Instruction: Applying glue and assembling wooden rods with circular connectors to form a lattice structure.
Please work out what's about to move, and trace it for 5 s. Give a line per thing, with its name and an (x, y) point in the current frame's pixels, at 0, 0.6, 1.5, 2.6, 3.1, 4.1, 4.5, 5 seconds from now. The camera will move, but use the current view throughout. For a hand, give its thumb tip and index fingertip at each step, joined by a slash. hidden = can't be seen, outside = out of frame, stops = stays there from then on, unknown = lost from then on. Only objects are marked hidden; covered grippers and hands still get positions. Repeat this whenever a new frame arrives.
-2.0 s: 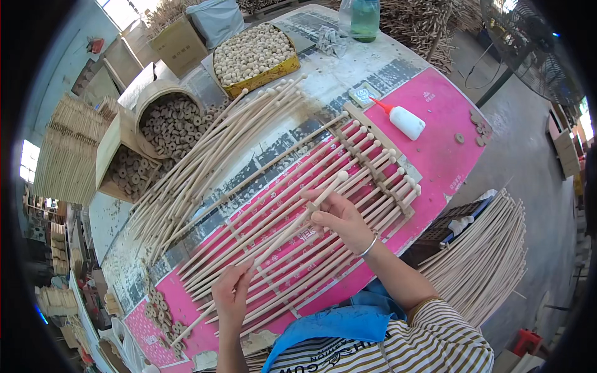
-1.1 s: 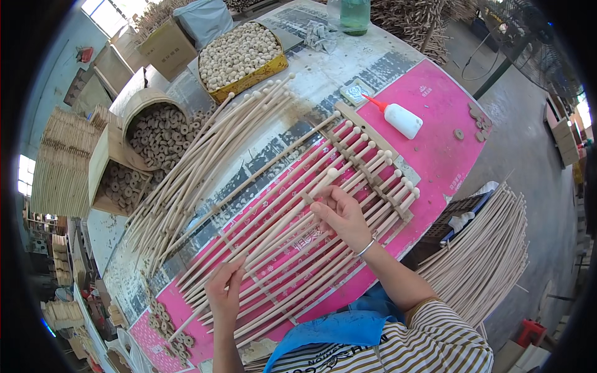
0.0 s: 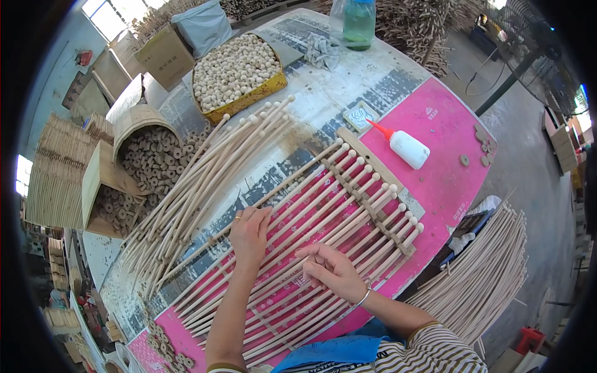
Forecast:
ball-tipped wooden rod: (248, 209) (257, 199) (251, 226) hidden hidden hidden hidden hidden
ball-tipped wooden rod: hidden hidden (290, 269) (275, 297) (272, 295) hidden hidden hidden
ball-tipped wooden rod: hidden hidden hidden (257, 244) (257, 244) (254, 223) (259, 219) (262, 221)
left hand: (268, 218)/(269, 209) (216, 235)/(218, 225) (243, 316)/(242, 309) (249, 324)/(247, 316) (245, 322)/(244, 313) (248, 232)/(249, 223) (255, 226)/(257, 218) (263, 229)/(260, 217)
right hand: (307, 264)/(298, 254) (301, 268)/(292, 263) (279, 277)/(271, 282) (316, 255)/(307, 244) (323, 256)/(313, 240) (318, 252)/(311, 251) (316, 260)/(307, 256) (406, 176)/(406, 160)

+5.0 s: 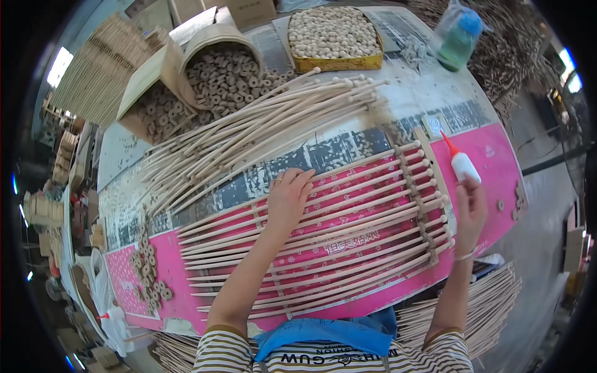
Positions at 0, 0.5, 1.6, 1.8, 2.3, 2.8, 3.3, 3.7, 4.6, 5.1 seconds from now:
white glue bottle with red nozzle: (465, 169) (461, 168) (464, 166) (473, 165) (322, 161) (227, 189) (226, 190) (229, 189) (222, 193) (220, 201)
left hand: (306, 188)/(308, 175) (289, 159)/(297, 142) (309, 177)/(313, 160) (311, 183)/(303, 160) (310, 193)/(299, 172) (306, 188)/(299, 167) (306, 187)/(297, 169) unknown
right hand: (454, 190)/(459, 178) (461, 180)/(473, 167) (466, 178)/(476, 169) (479, 174)/(480, 167) (332, 176)/(327, 146) (232, 200)/(226, 172) (231, 201)/(224, 175) (234, 199)/(226, 173) (230, 202)/(217, 179) (229, 210)/(215, 186)

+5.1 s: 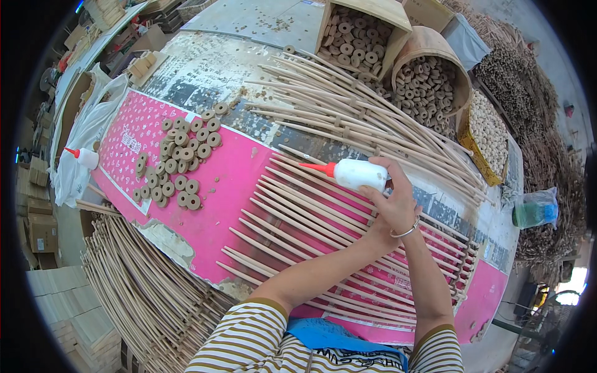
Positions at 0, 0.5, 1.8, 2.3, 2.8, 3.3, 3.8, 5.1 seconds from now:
white glue bottle with red nozzle: (359, 174) (364, 179) (358, 192) (354, 197) (353, 199) (344, 204) (346, 207) (336, 219)
left hand: (407, 218)/(417, 202) (415, 225)/(419, 204) (413, 232)/(421, 206) (413, 232)/(421, 206) unknown
right hand: (365, 190)/(375, 163) (367, 194)/(378, 166) (360, 208)/(370, 179) (358, 212)/(367, 184) (355, 214)/(364, 185) (348, 218)/(357, 191) (349, 222)/(357, 192) (342, 234)/(347, 203)

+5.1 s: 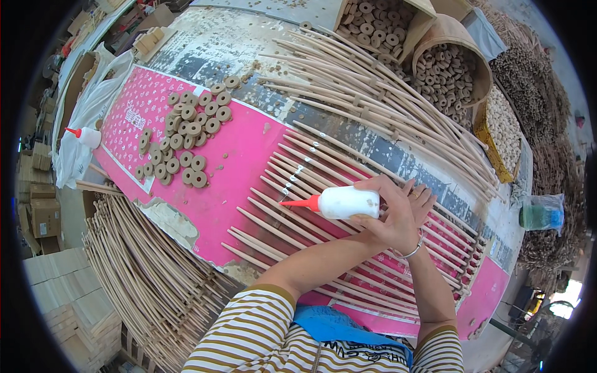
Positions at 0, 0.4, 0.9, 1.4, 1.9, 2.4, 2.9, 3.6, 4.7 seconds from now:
white glue bottle with red nozzle: (347, 203) (345, 205) (339, 208) (332, 216) (328, 220) (310, 225) (306, 228) (294, 237) (485, 282)
left hand: (423, 218)/(432, 195) (425, 218)/(433, 196) (426, 219)/(434, 197) (428, 215)/(435, 196) (428, 210)/(435, 195) (429, 214)/(435, 196) (431, 216)/(436, 196) (432, 214)/(437, 196) (407, 205)/(421, 187)
right hand: (353, 219)/(360, 186) (350, 223)/(356, 188) (347, 225)/(349, 192) (343, 230)/(343, 197) (341, 234)/(340, 201) (325, 240)/(322, 208) (321, 244)/(317, 211) (312, 249)/(300, 218) (479, 286)/(486, 287)

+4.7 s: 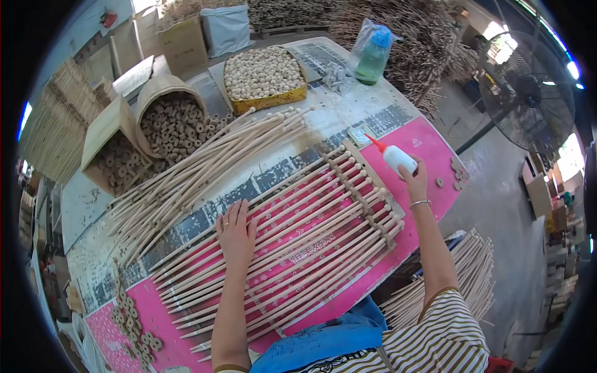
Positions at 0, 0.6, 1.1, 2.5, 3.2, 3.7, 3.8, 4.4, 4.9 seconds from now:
ball-tipped wooden rod: (252, 202) (252, 202) (252, 202) (252, 202) (252, 202) (238, 215) (238, 217) (238, 213) (229, 211)
brown ring connector: hidden hidden hidden hidden hidden (113, 230) (117, 260) (135, 272) (144, 258)
left hand: (256, 219)/(247, 199) (265, 213)/(254, 194) (171, 232)/(162, 222) (151, 161)/(144, 150) (150, 160)/(144, 150) (123, 224)/(116, 222) (125, 254)/(120, 252) (135, 277)/(133, 276) (145, 263)/(143, 264)
right hand: (402, 166)/(411, 156) (380, 157)/(381, 146) (286, 188)/(281, 183) (289, 193)/(282, 187) (289, 192)/(282, 187) (289, 186)/(285, 183) (288, 186)/(285, 184) stops

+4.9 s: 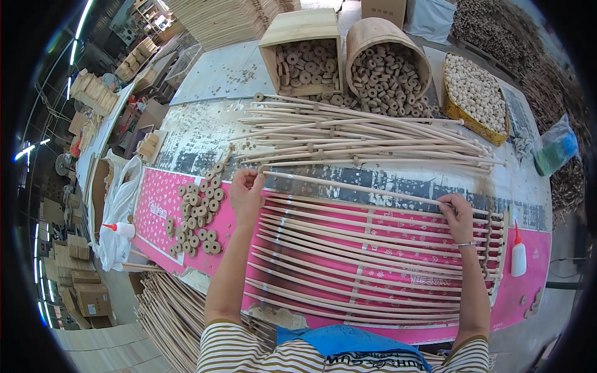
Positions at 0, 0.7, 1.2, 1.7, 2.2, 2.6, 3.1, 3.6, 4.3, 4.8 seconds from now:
ball-tipped wooden rod: (384, 192) (395, 194) (415, 196) (403, 196) (397, 194) (397, 195) (397, 195) (398, 194) (389, 190) (389, 190)
brown ring connector: (262, 170) (286, 177) (296, 177) (303, 177) stops
left hand: (260, 175)/(257, 174) (286, 180)/(281, 178) (286, 179)/(282, 176) (295, 189)/(299, 165) (295, 190)/(298, 171) (295, 189)/(299, 170) (294, 189)/(298, 170) (293, 188)/(295, 167) (244, 185)/(245, 172) (253, 177)/(255, 169)
right hand: (443, 205)/(442, 202) (438, 205)/(440, 202) (429, 203)/(434, 202) (437, 205)/(440, 205) (435, 206)/(439, 202) (436, 205)/(438, 202) (435, 204)/(438, 201) (436, 204)/(439, 199) (428, 217)/(430, 213) (434, 211)/(435, 207)

